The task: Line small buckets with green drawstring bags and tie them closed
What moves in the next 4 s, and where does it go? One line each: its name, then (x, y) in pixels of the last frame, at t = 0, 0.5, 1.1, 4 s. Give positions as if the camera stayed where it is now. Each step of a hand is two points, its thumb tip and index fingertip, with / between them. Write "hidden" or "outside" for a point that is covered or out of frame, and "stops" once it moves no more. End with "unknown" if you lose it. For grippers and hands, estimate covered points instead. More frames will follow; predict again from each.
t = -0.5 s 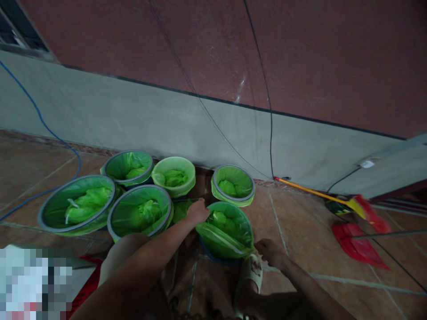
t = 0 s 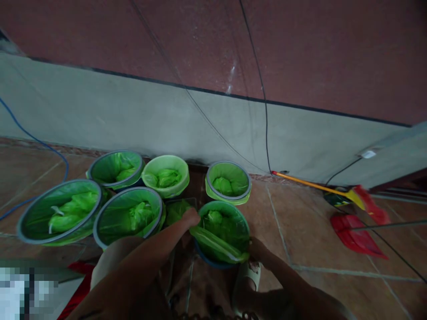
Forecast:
green bag with white drawstring: (222, 233) (224, 235) (228, 238) (231, 240)
left hand: (199, 220)/(197, 219) (198, 224)/(198, 222) (212, 217)/(206, 207) (206, 224)/(206, 227)
right hand: (244, 248)/(238, 246) (251, 240)/(246, 233) (249, 220)/(246, 223) unknown

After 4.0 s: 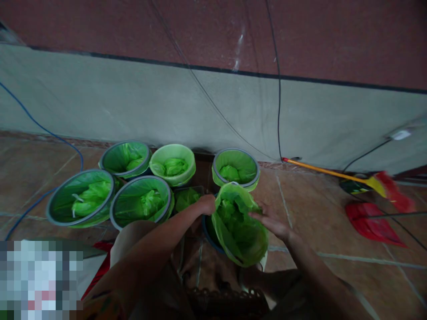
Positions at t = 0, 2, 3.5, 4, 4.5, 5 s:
left hand: (214, 211)/(213, 213) (214, 195)/(217, 199) (219, 209)/(220, 212) (218, 205)/(219, 205) (214, 207)/(221, 207) (215, 200)/(215, 198)

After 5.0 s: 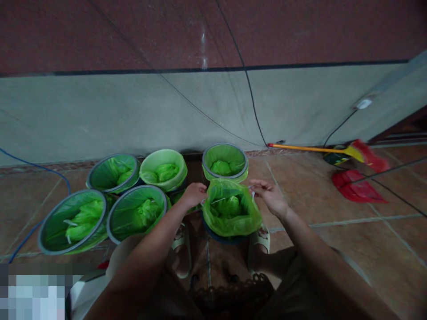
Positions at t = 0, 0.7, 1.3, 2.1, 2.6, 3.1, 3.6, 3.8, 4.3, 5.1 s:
green bag with white drawstring: (230, 209) (228, 210) (231, 215) (227, 216) (232, 220) (230, 217) (232, 220) (231, 219) stops
left hand: (208, 196)/(209, 194) (222, 170)/(227, 163) (239, 192)/(240, 199) (227, 187)/(229, 195) (247, 205)/(240, 213) (235, 193)/(234, 197) (245, 201)/(243, 207) (239, 193)/(240, 204) (233, 187)/(236, 199) (239, 196)/(239, 205)
right hand: (250, 187)/(250, 183) (242, 187)/(236, 173) (245, 178)/(241, 180) (242, 189)/(235, 182) (255, 173)/(248, 169) (253, 178)/(243, 170) (252, 179)/(238, 171) (242, 180)/(238, 177) (236, 191)/(236, 198) (240, 181)/(239, 184)

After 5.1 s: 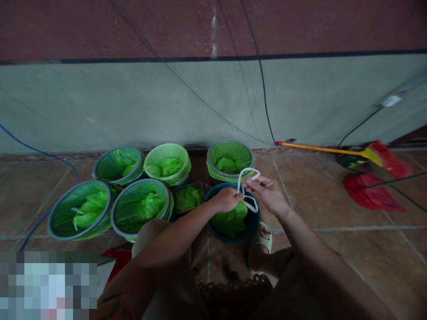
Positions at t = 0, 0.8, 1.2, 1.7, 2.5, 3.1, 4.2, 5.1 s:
left hand: (243, 196)/(243, 205) (235, 185)/(237, 194) (236, 195)/(239, 196) (242, 196)/(243, 195) (232, 185)/(231, 193) (243, 194)/(241, 194) (238, 192)/(235, 189) (239, 190)/(241, 183)
right hand: (246, 181)/(245, 183) (240, 196)/(243, 204) (245, 210)/(243, 205) (239, 197)/(234, 198) (245, 186)/(246, 196) (245, 184)/(246, 195) (238, 197)/(238, 199) (241, 190)/(237, 194)

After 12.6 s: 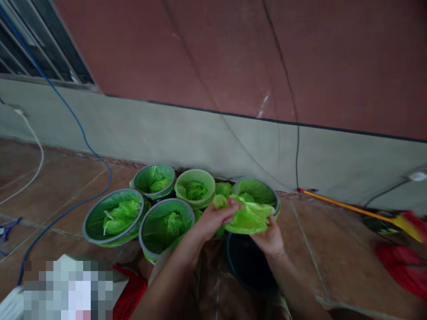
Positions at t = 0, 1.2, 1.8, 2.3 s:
green plastic drawstring bag: (247, 216) (303, 284) (320, 290) (282, 260)
left hand: (239, 206)/(242, 211) (231, 266)/(225, 271) (204, 249)/(198, 250) (212, 243)/(215, 240)

